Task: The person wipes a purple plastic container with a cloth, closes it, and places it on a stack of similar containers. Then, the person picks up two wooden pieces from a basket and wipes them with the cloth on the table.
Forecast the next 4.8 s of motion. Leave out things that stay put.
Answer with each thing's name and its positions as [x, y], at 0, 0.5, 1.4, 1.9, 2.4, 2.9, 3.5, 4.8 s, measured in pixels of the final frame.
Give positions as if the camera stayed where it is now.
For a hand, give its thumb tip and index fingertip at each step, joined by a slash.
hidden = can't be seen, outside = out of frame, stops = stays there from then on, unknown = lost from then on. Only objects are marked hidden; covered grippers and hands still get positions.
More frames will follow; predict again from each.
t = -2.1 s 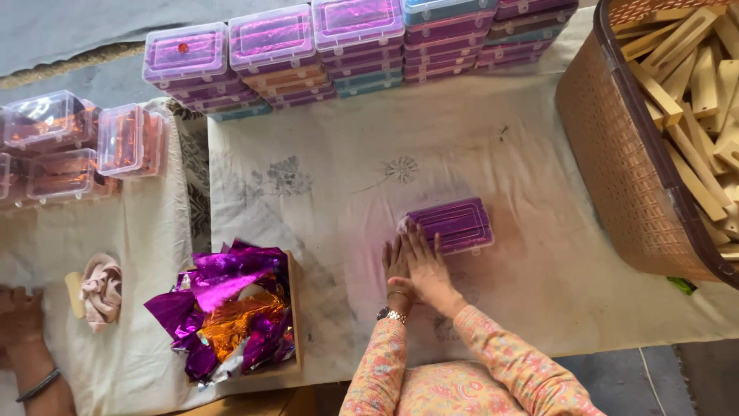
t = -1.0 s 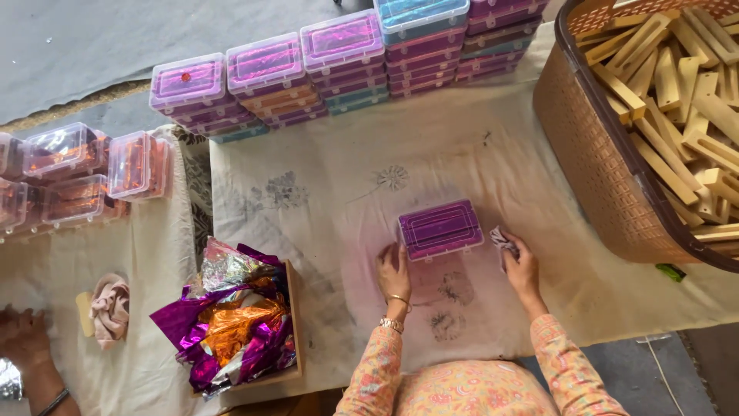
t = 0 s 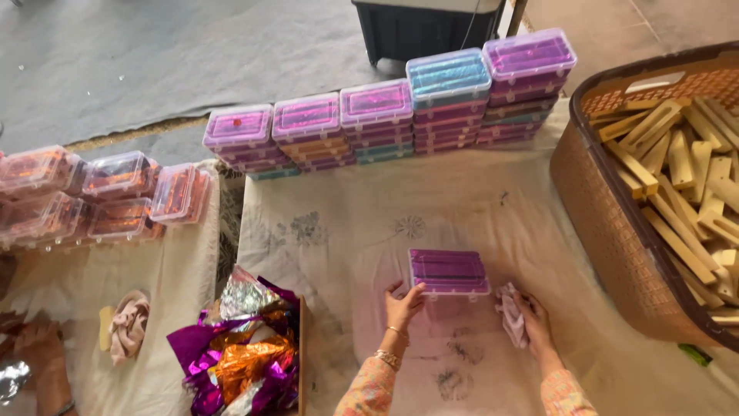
purple plastic container: [448, 274] [373, 138] [384, 86] [381, 86] [382, 87] [383, 85] [382, 89] [359, 83]
small pale pink cloth: [512, 314] [509, 309] [513, 313] [513, 316] [513, 317] [515, 315] [515, 316] [522, 333]
left hand: [421, 285]/[401, 280] [338, 163]/[331, 162] [372, 112]/[334, 106] [384, 110]/[387, 101] [403, 116]/[396, 91] [405, 119]/[405, 92] [395, 112]/[403, 94] [443, 388]/[439, 378]
right hand: [517, 296]/[513, 291] [516, 294]/[509, 291] [521, 300]/[515, 294] [520, 303]/[514, 298] [521, 303]/[514, 298] [520, 300]/[514, 296] [519, 301]/[514, 296] [527, 316]/[521, 310]

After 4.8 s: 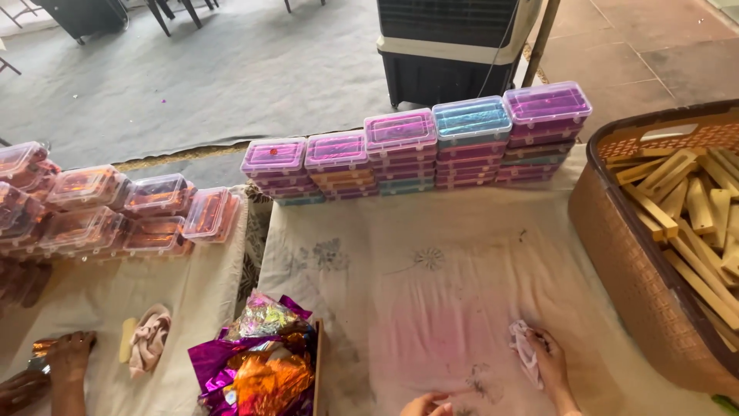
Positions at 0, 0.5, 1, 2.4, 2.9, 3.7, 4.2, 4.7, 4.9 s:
small pale pink cloth: [525, 350] [495, 351] [414, 360] hidden [414, 348] [412, 359] [416, 362] [421, 362] [424, 362]
left hand: [448, 408]/[444, 399] [439, 401]/[442, 390] [427, 392]/[409, 342] unknown
right hand: [530, 333]/[524, 328] [494, 342]/[493, 333] [422, 357]/[425, 348] [663, 276]/[644, 223] [693, 229]/[695, 209] [629, 270]/[633, 258] [619, 260]/[621, 256] [627, 280]/[622, 262] [641, 249]/[638, 232]

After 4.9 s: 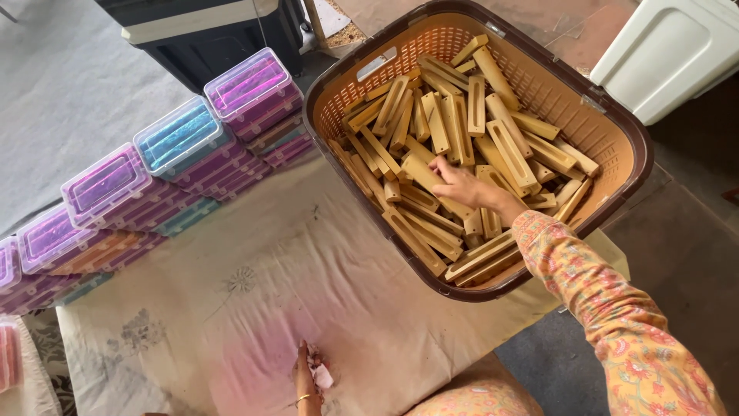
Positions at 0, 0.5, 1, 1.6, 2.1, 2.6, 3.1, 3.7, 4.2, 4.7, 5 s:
small pale pink cloth: [320, 371] [321, 367] [334, 377] [322, 398] outside [340, 350] [377, 325] [327, 345] [326, 340] [315, 348] [330, 311]
slotted wooden piece: [432, 183] [423, 207] [446, 185] [410, 221] [293, 318] [300, 315] [295, 331] [319, 329] stops
flat wooden piece with two holes: hidden hidden [454, 211] [402, 206] [285, 310] [263, 328] stops
left hand: [301, 342]/[314, 351] [306, 382]/[318, 392] [314, 348]/[325, 356] [299, 371]/[313, 377] outside/[256, 401] [341, 345]/[336, 330] [294, 345]/[283, 329] [330, 356]/[303, 338] stops
right hand: [434, 192]/[432, 174] [434, 222]/[416, 194] [454, 203]/[448, 194] [404, 229]/[394, 212] [297, 330]/[281, 312] [338, 352]/[323, 343] [380, 336]/[371, 319] [336, 350]/[324, 344] [339, 348]/[323, 341] [331, 358]/[310, 354] [343, 328]/[323, 320]

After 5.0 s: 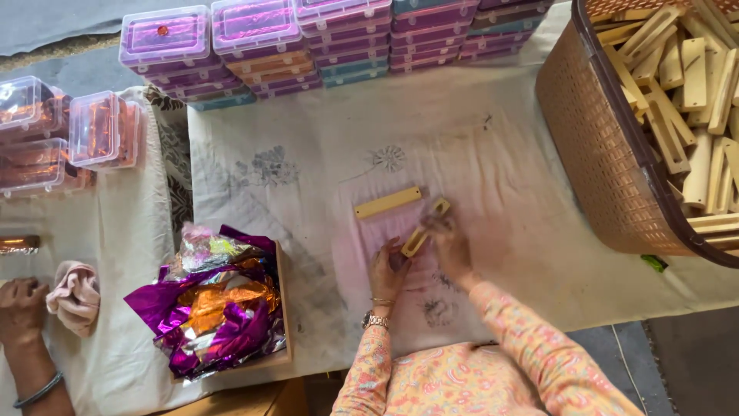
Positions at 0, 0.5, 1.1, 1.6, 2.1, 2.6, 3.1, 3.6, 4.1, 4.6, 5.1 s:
small pale pink cloth: [432, 217] [436, 217] [423, 240] [413, 240] [426, 224] [431, 227] [441, 211] stops
purple foil scrap: hidden hidden hidden hidden hidden [230, 387] [230, 387] [230, 387] [230, 387] [230, 387] [252, 384]
left hand: [412, 260]/[398, 237] [411, 261]/[399, 237] [412, 260]/[399, 236] [413, 261]/[399, 238] [413, 260]/[398, 237] [414, 260]/[400, 237] [413, 259]/[399, 238] [413, 259]/[398, 238] [414, 261]/[400, 240] [263, 379]/[194, 386] [227, 393]/[224, 395]
right hand: [439, 238]/[422, 223] [437, 229]/[430, 222] [430, 250]/[417, 240] [426, 251]/[411, 241] [435, 248]/[417, 230] [433, 239]/[426, 230] [441, 229]/[432, 223] [446, 226]/[438, 216] [451, 230]/[433, 209] [449, 225]/[434, 207] [447, 224]/[431, 208]

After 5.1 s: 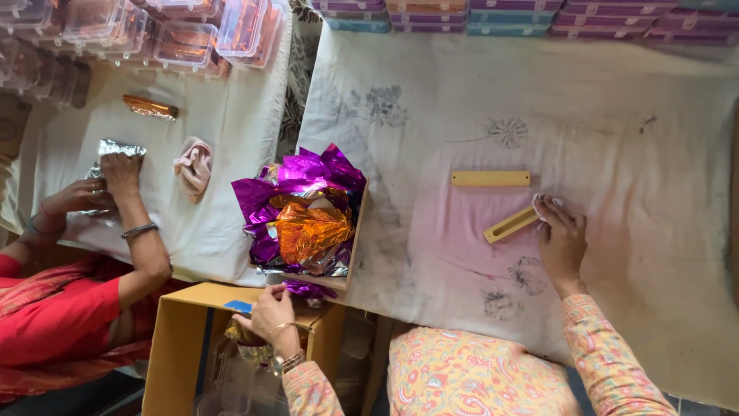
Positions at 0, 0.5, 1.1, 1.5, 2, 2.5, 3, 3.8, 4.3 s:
small pale pink cloth: [544, 207] [522, 214] [417, 252] [420, 248] [379, 240] hidden hidden hidden [528, 229]
purple foil scrap: [307, 290] [336, 255] [382, 243] [379, 229] [314, 213] [295, 207] [311, 196] [332, 206] hidden
orange foil scrap: [312, 232] [312, 232] [312, 232] [312, 232] [318, 240] [327, 250] stops
left hand: [286, 288]/[283, 288] [320, 246]/[314, 233] [394, 250]/[386, 243] [304, 231]/[282, 225] [321, 238]/[308, 230] [302, 219]/[296, 213] [320, 222]/[302, 201] [330, 221]/[305, 206] [396, 215]/[393, 207]
right hand: [547, 223]/[537, 200] [537, 202]/[521, 201] [404, 252]/[396, 236] [411, 235]/[404, 225] [364, 223]/[354, 215] [333, 242]/[316, 221] [338, 243]/[331, 228] [346, 247]/[345, 240] [532, 221]/[539, 222]

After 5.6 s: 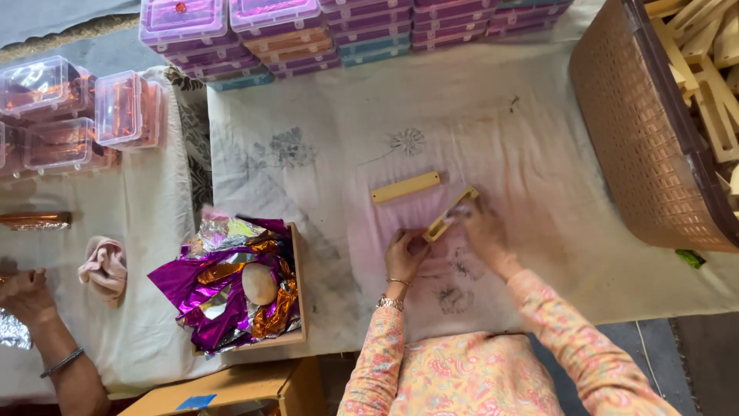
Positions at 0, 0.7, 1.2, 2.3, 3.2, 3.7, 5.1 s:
small pale pink cloth: [460, 213] [465, 204] [452, 206] [431, 229] [464, 206] [466, 207] [484, 216]
right hand: [468, 229]/[449, 219] [471, 215]/[458, 206] [456, 223]/[454, 213] [450, 246]/[430, 231] [461, 217]/[456, 211] [468, 212]/[460, 200] [494, 234]/[483, 222]

